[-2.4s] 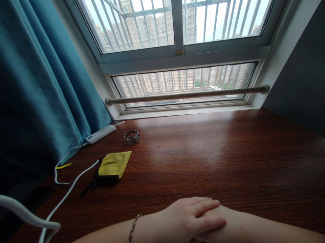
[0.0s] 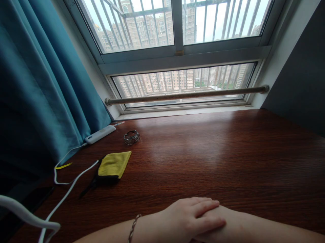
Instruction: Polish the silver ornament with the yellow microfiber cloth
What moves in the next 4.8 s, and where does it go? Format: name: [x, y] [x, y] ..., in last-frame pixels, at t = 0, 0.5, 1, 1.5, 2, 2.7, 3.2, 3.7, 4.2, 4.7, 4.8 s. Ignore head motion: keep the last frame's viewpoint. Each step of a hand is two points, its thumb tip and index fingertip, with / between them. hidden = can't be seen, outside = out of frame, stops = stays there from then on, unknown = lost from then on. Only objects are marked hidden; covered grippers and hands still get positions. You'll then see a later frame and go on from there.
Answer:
yellow microfiber cloth: [113, 165] [113, 165] [113, 165] [113, 165] [113, 165] [134, 166] [210, 182] [205, 173] [206, 174] [213, 171] [213, 173]
silver ornament: [132, 137] [132, 137] [132, 137] [132, 137] [132, 137] [132, 137] [132, 137] [142, 134] [151, 131] [195, 157] [197, 160]
left hand: [211, 242]/[224, 223] [210, 242]/[224, 223] [211, 242]/[224, 223] outside/[221, 212] [189, 226]/[196, 184] [137, 177]/[142, 174] [177, 173]/[180, 167] unknown
right hand: outside/[186, 240] outside/[182, 239] outside/[185, 240] outside/[183, 240] outside/[178, 241] outside/[183, 240] [195, 199]/[193, 175] [198, 188]/[190, 171] [213, 159]/[207, 163] [224, 151]/[209, 155] [222, 151]/[206, 154]

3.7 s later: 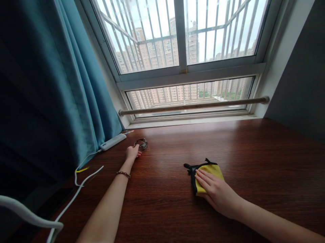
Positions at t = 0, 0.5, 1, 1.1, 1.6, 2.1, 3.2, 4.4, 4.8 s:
yellow microfiber cloth: [208, 178] [209, 178] [215, 176] [215, 178] [210, 177] [209, 176] [205, 183] [210, 193] [208, 194]
silver ornament: [151, 142] [159, 139] [200, 164] [202, 166] [207, 175] [206, 175] [209, 186] stops
right hand: [202, 193]/[195, 177] [215, 165]/[210, 169] [225, 157]/[212, 162] [223, 158]/[209, 161] [210, 173]/[206, 162] [208, 172]/[208, 159] [211, 179]/[206, 169] [209, 175]/[210, 178] [212, 179]/[207, 170]

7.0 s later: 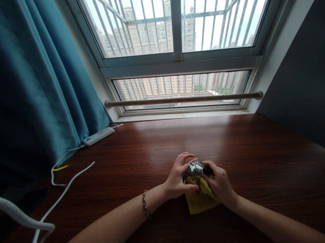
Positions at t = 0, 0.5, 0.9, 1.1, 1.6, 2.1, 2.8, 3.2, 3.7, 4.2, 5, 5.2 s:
silver ornament: [195, 175] [201, 179] [200, 179] [197, 178] [193, 175] [197, 176] [196, 178] [196, 175] [194, 179] [195, 181] [197, 176] [195, 176]
left hand: [200, 194]/[199, 162] [204, 202]/[201, 162] [204, 204]/[201, 164] [203, 203]/[200, 164] [202, 196]/[200, 162] [204, 199]/[196, 159] [201, 198]/[198, 160] [204, 197]/[195, 158] [200, 195]/[201, 168] [194, 182]/[199, 160] [201, 194]/[201, 163] [197, 184]/[201, 165]
right hand: [201, 172]/[200, 167] [205, 173]/[200, 169] [206, 175]/[202, 160] [203, 173]/[201, 161] [201, 172]/[203, 162] [201, 169]/[205, 165] [202, 170]/[203, 165] [202, 167]/[204, 163] [200, 172]/[202, 165] [200, 173]/[202, 165] [200, 172]/[204, 162] [201, 170]/[204, 165]

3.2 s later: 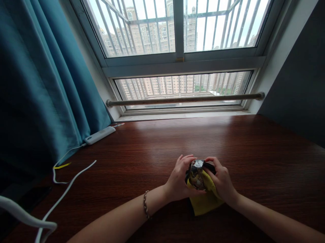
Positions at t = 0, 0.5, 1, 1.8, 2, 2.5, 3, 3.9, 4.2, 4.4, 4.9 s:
left hand: [205, 197]/[196, 158] [201, 195]/[202, 168] [196, 182]/[200, 160] [202, 194]/[202, 163] [199, 184]/[203, 165] [200, 199]/[200, 158] [203, 196]/[199, 157] [203, 198]/[195, 154] [202, 199]/[200, 160] [201, 194]/[202, 165] [203, 197]/[197, 156]

